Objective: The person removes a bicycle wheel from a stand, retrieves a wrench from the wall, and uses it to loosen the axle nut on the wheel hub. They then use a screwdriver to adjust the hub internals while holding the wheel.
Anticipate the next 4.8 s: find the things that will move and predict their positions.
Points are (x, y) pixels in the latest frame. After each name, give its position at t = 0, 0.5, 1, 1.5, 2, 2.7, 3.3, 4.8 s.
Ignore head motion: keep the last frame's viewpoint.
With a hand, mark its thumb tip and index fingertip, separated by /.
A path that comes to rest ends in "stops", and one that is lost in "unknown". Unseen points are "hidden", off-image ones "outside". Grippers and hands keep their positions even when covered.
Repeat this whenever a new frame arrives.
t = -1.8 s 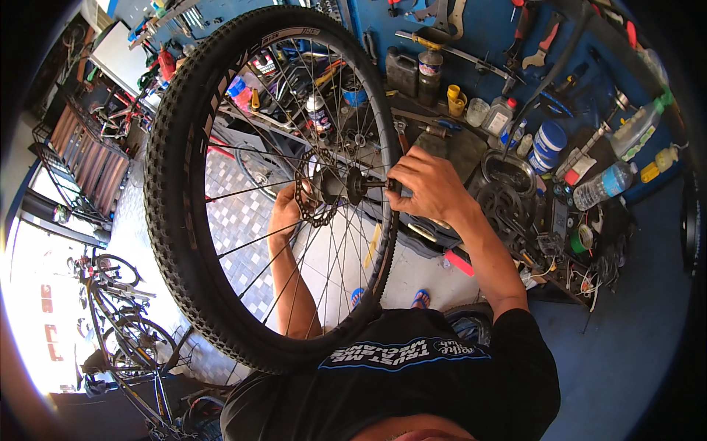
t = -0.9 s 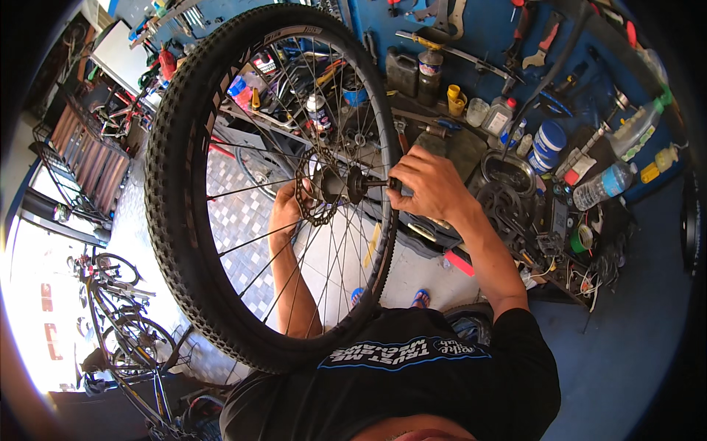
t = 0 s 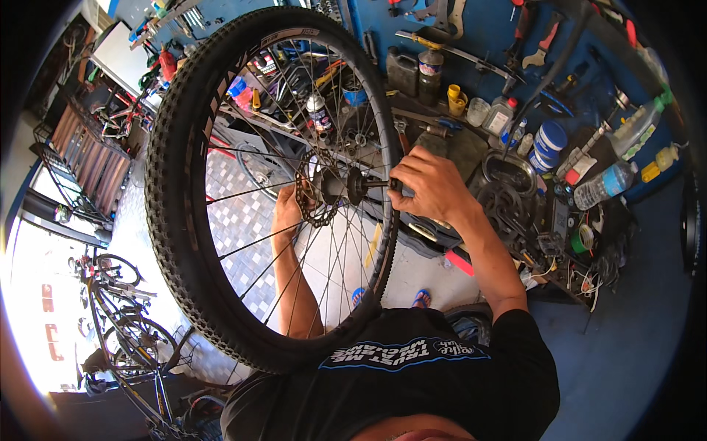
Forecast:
bicycle wheel with knobby black tire: (321, 185) (324, 185) (320, 184) (320, 183) (319, 184) (322, 181) (307, 185) (312, 186)
small dark cylindrical hub part: (397, 185) (399, 186) (397, 185) (397, 186) (397, 187) (400, 187) (390, 185) (499, 172)
left hand: (306, 180)/(309, 192) (304, 178)/(313, 190) (302, 182)/(308, 188) (300, 180)/(305, 196) (300, 182)/(305, 186) (300, 181)/(303, 189) (292, 185)/(296, 183) (299, 185)/(302, 190)
right hand: (394, 192)/(396, 177) (396, 192)/(398, 177) (396, 192)/(398, 177) (395, 191)/(399, 178) (396, 193)/(400, 180) (395, 194)/(399, 179) (392, 195)/(397, 179) (500, 175)/(506, 165)

